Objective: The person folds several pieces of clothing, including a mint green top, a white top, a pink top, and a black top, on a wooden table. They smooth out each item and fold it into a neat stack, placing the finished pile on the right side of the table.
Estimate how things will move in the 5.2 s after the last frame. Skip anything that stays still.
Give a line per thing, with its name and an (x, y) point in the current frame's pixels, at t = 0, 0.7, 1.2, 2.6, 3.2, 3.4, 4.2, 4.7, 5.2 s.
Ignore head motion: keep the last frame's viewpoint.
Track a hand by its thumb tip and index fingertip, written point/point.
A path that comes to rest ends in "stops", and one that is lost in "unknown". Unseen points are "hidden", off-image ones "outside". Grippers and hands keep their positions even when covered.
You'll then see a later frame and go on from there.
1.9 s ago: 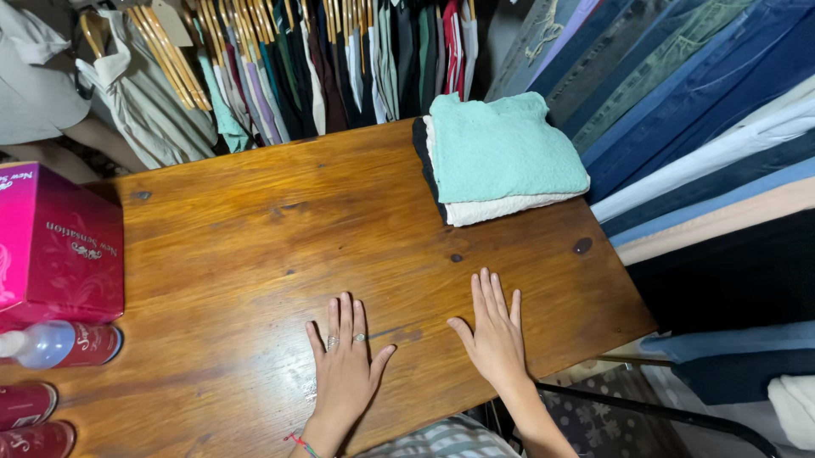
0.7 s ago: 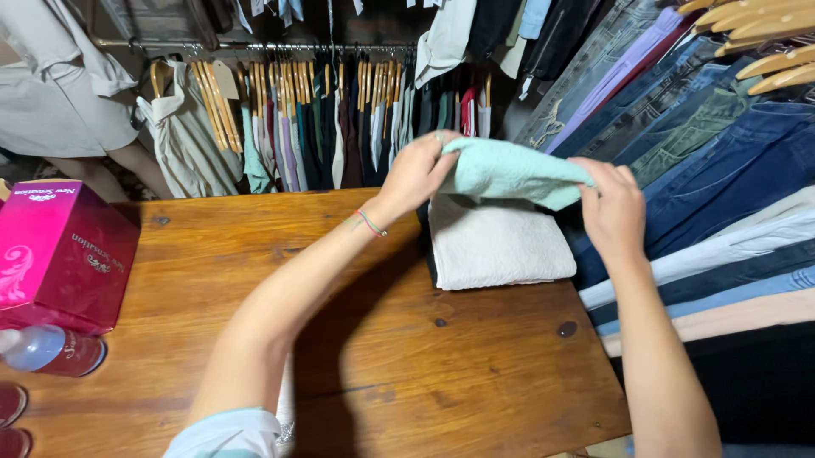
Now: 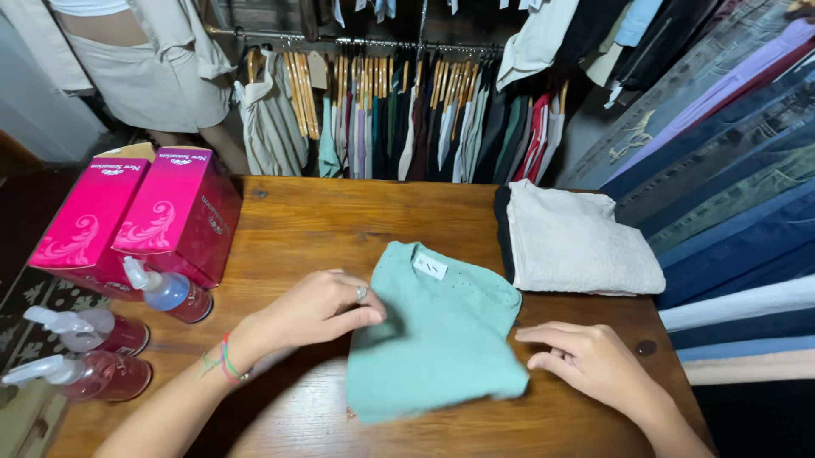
mint green top: (436, 333) (445, 381) (483, 351) (312, 307) (291, 283) stops
white top: (576, 244) (576, 244) (576, 244) (576, 244) (590, 234) (601, 222) (502, 379) (539, 398) (561, 413)
left hand: (382, 324)/(380, 329) (365, 344)/(370, 320) (368, 252)/(381, 220) (326, 209)/(302, 187) (440, 247)/(432, 241) (452, 258)/(443, 252) (470, 302)/(464, 294) (440, 350)/(415, 332) (412, 320)/(408, 317)
right hand: (530, 370)/(520, 347) (609, 332)/(591, 341) (615, 339)/(600, 333) (387, 430)/(373, 421) (631, 244)/(631, 222) (602, 268)/(614, 246) (569, 336)/(567, 329) (694, 355)/(681, 344) (721, 368)/(710, 369)

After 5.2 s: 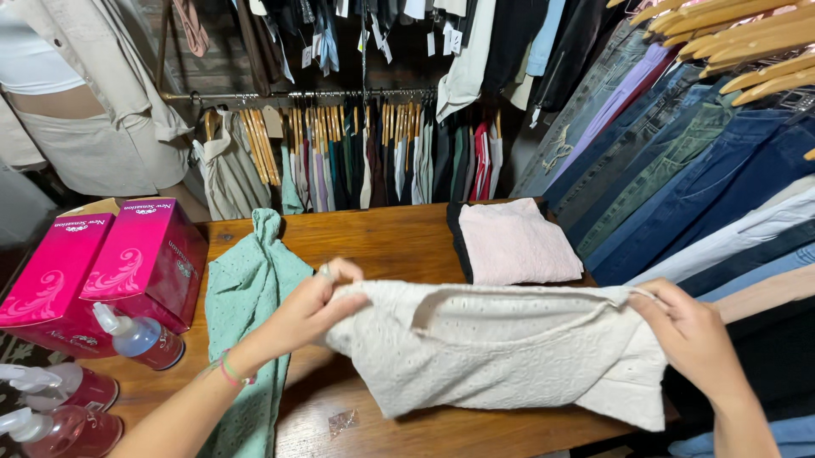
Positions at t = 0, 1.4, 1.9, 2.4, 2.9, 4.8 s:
white top: (497, 354) (282, 325) (264, 301) stops
pale pink top: (516, 243) (516, 243) (528, 219) (473, 307) (475, 331) (301, 310)
left hand: (366, 307)/(365, 307) (300, 226)/(271, 201) (352, 233)/(354, 218) (435, 291)/(420, 266) (434, 315)/(433, 304) (295, 232)/(289, 220)
right hand: (635, 309)/(629, 314) outside/(344, 454) (524, 253)/(508, 250) (475, 338)/(470, 311) (489, 344)/(480, 318) (389, 413)/(389, 399)

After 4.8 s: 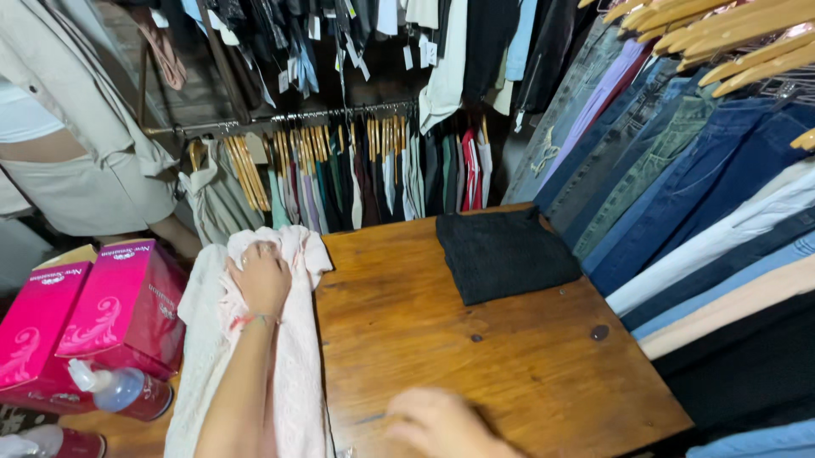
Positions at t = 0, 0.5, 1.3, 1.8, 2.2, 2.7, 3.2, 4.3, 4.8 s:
pale pink top: (290, 337) (282, 328) (289, 414) stops
black top: (504, 254) (488, 263) (444, 338) (460, 301) (457, 324) (325, 281) (315, 337) (325, 376) (325, 376)
left hand: (283, 256)/(277, 244) (327, 237)/(330, 232) (403, 327)/(399, 305) (320, 262)/(324, 263) (480, 289)/(479, 249) (294, 91)/(286, 71) (316, 254)/(279, 233) (494, 413)/(461, 368) (447, 383)/(426, 353)
right hand: (390, 435)/(390, 421) (465, 303)/(469, 279) (493, 370)/(484, 336) (614, 272)/(627, 275) (521, 274)/(506, 205) outside/(340, 414) outside/(370, 440) (480, 390)/(484, 349) (500, 373)/(496, 343)

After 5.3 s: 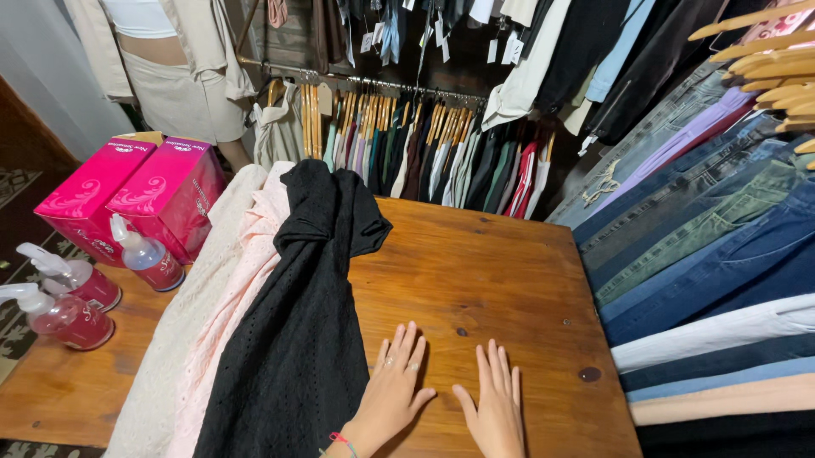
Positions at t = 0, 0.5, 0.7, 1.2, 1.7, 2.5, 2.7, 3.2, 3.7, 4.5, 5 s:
black top: (299, 318) (299, 318) (299, 318) (302, 320) (413, 353) (479, 226) (460, 292) (441, 316) (449, 317) (434, 328) (425, 324)
left hand: (437, 394)/(422, 343) (448, 375)/(442, 333) (436, 390)/(439, 348) (386, 362)/(385, 372) (422, 320)/(414, 302) (297, 176)/(316, 165) (288, 327)/(308, 301) (360, 337)/(363, 284) (288, 336)/(293, 326) (287, 372)/(301, 335) (339, 273)/(342, 241)
right hand: (462, 390)/(483, 355) (466, 388)/(466, 344) (455, 383)/(446, 347) (385, 383)/(380, 362) (544, 359)/(529, 346) outside/(786, 346) (676, 429)/(652, 416) (496, 370)/(496, 335) (630, 424)/(626, 401) (587, 393)/(587, 369) (551, 303)/(551, 283)

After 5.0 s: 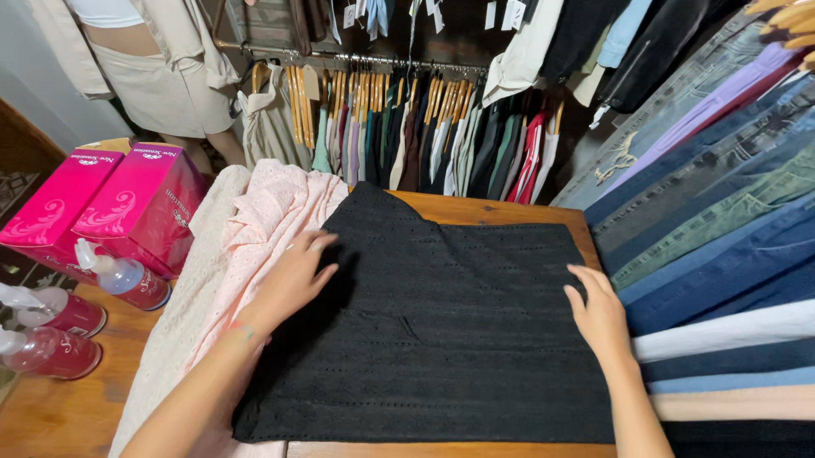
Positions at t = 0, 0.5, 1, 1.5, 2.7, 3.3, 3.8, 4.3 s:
black top: (433, 324) (439, 328) (461, 356) (451, 361) (439, 355) (433, 373) (453, 371) (437, 379)
left hand: (338, 275)/(339, 241) (382, 234)/(381, 213) (330, 286)/(354, 247) (418, 336)/(426, 309) (472, 363)/(471, 324) (478, 346)/(463, 316) (465, 363)/(461, 335) (434, 387)/(441, 356)
right hand: (568, 293)/(568, 272) (525, 254)/(527, 246) (606, 326)/(621, 319) (469, 336)/(473, 306) (551, 370)/(554, 340) (518, 392)/(516, 364) (513, 381)/(530, 331) (474, 373)/(469, 352)

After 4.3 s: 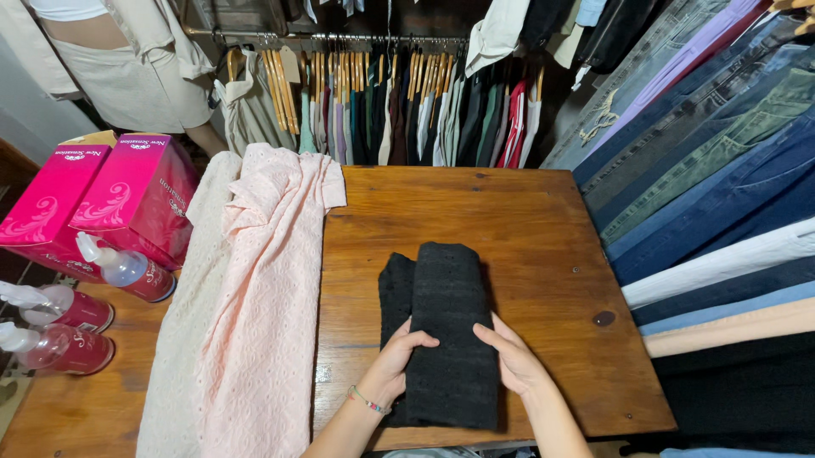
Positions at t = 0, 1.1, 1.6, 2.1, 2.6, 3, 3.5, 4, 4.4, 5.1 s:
pale pink top: (265, 303) (265, 303) (257, 295) (382, 306) (408, 332) (546, 394) (470, 300) (472, 288) (448, 317) (445, 299)
black top: (443, 337) (500, 271) (509, 219) (524, 221) stops
left hand: (440, 350)/(443, 322) (310, 345)/(285, 312) (303, 335)/(294, 327) (423, 364)/(424, 374) (469, 395)/(446, 370) (337, 425)/(330, 416) (274, 229)/(261, 229) (238, 374)/(216, 386) (272, 436)/(247, 421) (291, 377)/(258, 355)
right hand: (476, 334)/(469, 316) (475, 329)/(472, 285) (472, 258)/(472, 224) (458, 312)/(450, 317) (579, 377)/(564, 343) outside/(797, 350) (738, 228)/(755, 225) unknown

